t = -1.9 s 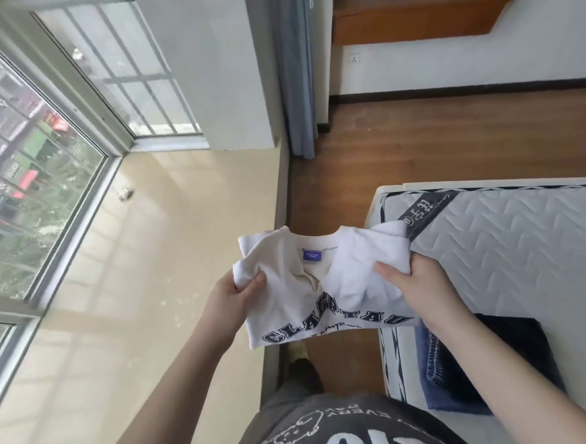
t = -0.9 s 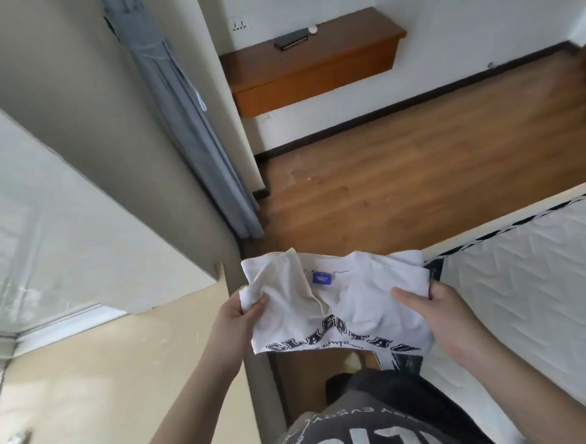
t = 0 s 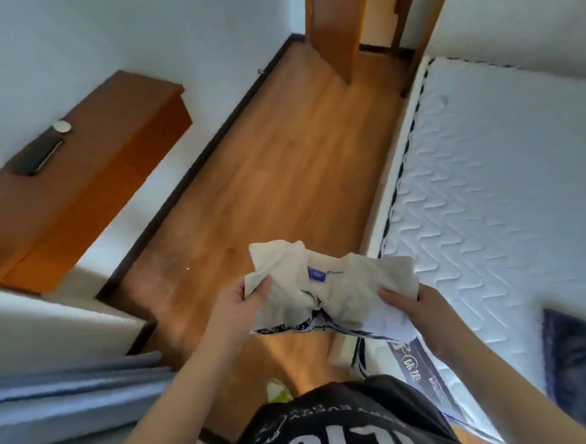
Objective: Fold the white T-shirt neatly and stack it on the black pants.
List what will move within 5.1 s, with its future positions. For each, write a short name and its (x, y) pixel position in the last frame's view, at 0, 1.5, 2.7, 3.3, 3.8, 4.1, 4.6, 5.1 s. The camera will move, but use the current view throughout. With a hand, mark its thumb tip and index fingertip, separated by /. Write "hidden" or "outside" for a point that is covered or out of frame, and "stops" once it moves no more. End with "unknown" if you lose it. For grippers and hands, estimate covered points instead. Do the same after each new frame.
white T-shirt with black lettering: (330, 295) (423, 259) (424, 305) (437, 322) (425, 327) (436, 329) (450, 341) (458, 341)
left hand: (270, 277)/(274, 278) (440, 207)/(440, 211) (448, 259)/(444, 260) (473, 284)/(476, 291) (486, 302)/(481, 300) (496, 301)/(497, 300) (518, 309)/(519, 299) (439, 290)/(442, 286)
right hand: (378, 291)/(379, 287) (433, 305)/(433, 308) (421, 354)/(420, 354) (461, 391)/(461, 383) (478, 401)/(474, 407) (495, 412)/(493, 413) (514, 427)/outside (434, 382)/(412, 393)

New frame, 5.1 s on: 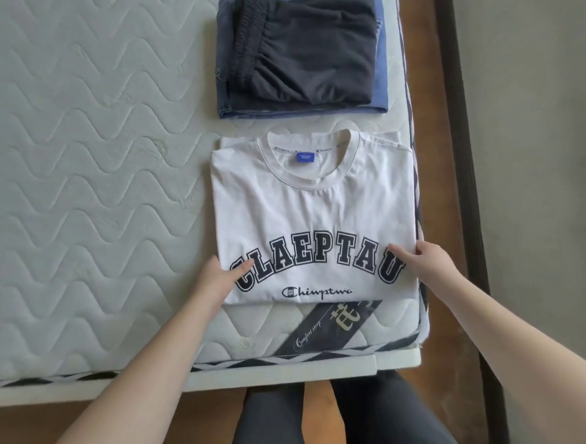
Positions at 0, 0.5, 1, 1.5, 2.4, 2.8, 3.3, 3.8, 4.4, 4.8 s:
left hand: (253, 262)/(243, 255) (242, 293)/(229, 295) (294, 268)/(285, 239) (270, 191)/(254, 164) (270, 194)/(265, 160) (271, 193)/(264, 159) (263, 207)/(244, 177) (261, 329)/(241, 301) outside unknown
right hand: (387, 245)/(408, 263) (398, 282)/(411, 288) (336, 251)/(347, 221) (339, 185)/(356, 156) (347, 177)/(358, 149) (346, 173)/(358, 146) (364, 198)/(387, 170) (354, 310)/(368, 278) outside unknown

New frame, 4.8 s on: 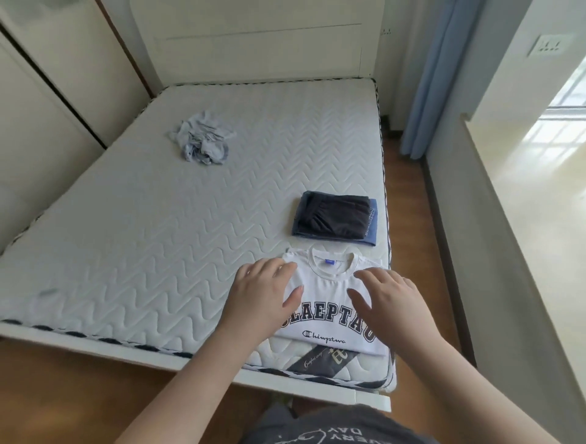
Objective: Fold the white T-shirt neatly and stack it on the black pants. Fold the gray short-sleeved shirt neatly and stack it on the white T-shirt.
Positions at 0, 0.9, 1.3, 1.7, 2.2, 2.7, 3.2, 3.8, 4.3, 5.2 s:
left hand: (297, 285)/(291, 267) outside/(52, 443) outside outside outside outside outside outside outside outside
right hand: (350, 291)/(356, 279) (155, 409)/(152, 381) outside outside outside outside outside outside outside outside

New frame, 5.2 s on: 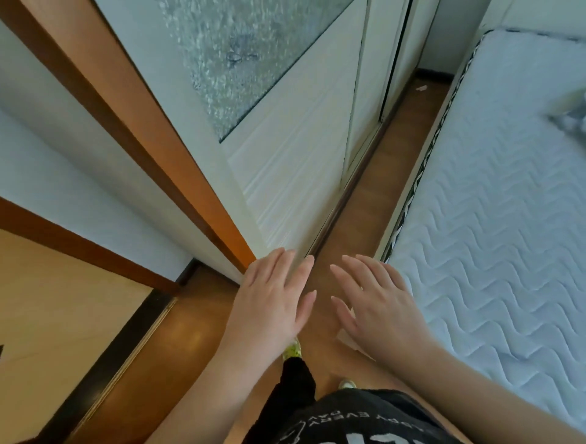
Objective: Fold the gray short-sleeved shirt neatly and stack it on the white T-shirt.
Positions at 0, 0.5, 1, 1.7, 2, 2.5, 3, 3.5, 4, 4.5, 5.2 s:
left hand: (312, 291)/(305, 263) (321, 195)/(323, 178) (417, 124)/(419, 111) (502, 60)/(507, 53) (537, 40)/(549, 39) (565, 56)/outside (579, 38)/outside outside (569, 1)/outside outside outside
right hand: (337, 295)/(342, 270) (347, 217)/(359, 203) (432, 151)/(444, 139) (507, 83)/(524, 78) (521, 62)/(541, 61) (565, 72)/outside outside (573, 23)/outside (581, 7)/outside outside outside

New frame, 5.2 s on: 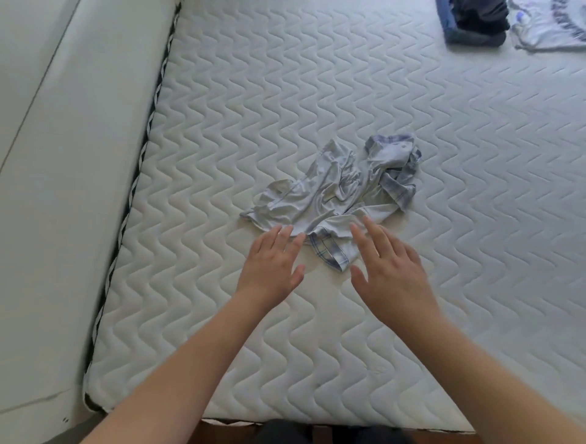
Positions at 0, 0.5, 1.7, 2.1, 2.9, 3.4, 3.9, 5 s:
gray short-sleeved shirt with plaid trim: (337, 194) (337, 194) (357, 213) (358, 239) (387, 290) (389, 334) (382, 289) (333, 274)
left hand: (302, 263)/(299, 232) (303, 243)/(301, 224) (329, 245)/(332, 254) (356, 286)/(362, 287) (377, 354)/(356, 313) (385, 306)/(376, 319) (435, 264)/(385, 265) (281, 247)/(278, 247)
right hand: (355, 267)/(356, 226) (327, 225)/(326, 199) (366, 251)/(363, 237) (355, 308)/(367, 282) (415, 356)/(411, 348) (511, 313)/(521, 299) (522, 260)/(530, 248) (456, 273)/(486, 278)

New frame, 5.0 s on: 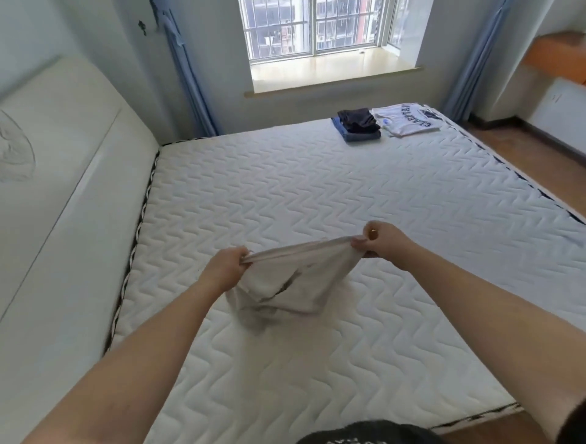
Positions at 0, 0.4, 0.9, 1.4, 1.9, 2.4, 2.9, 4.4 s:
gray short-sleeved shirt with plaid trim: (291, 282) (303, 298) (299, 298) (287, 304) (301, 315) (310, 323) (305, 286) (314, 263)
left hand: (248, 262)/(246, 263) (267, 326)/(264, 324) (205, 352)/(208, 344) (215, 337)/(218, 330) (224, 361)/(226, 358) (212, 396)/(221, 386) (244, 292)/(243, 290) (245, 343)/(242, 347)
right hand: (351, 244)/(366, 241) (385, 270)/(381, 271) (424, 256)/(420, 251) (397, 275)/(394, 272) (432, 325)/(432, 324) (452, 362)/(435, 352) (388, 273)/(390, 274) (418, 302)/(420, 305)

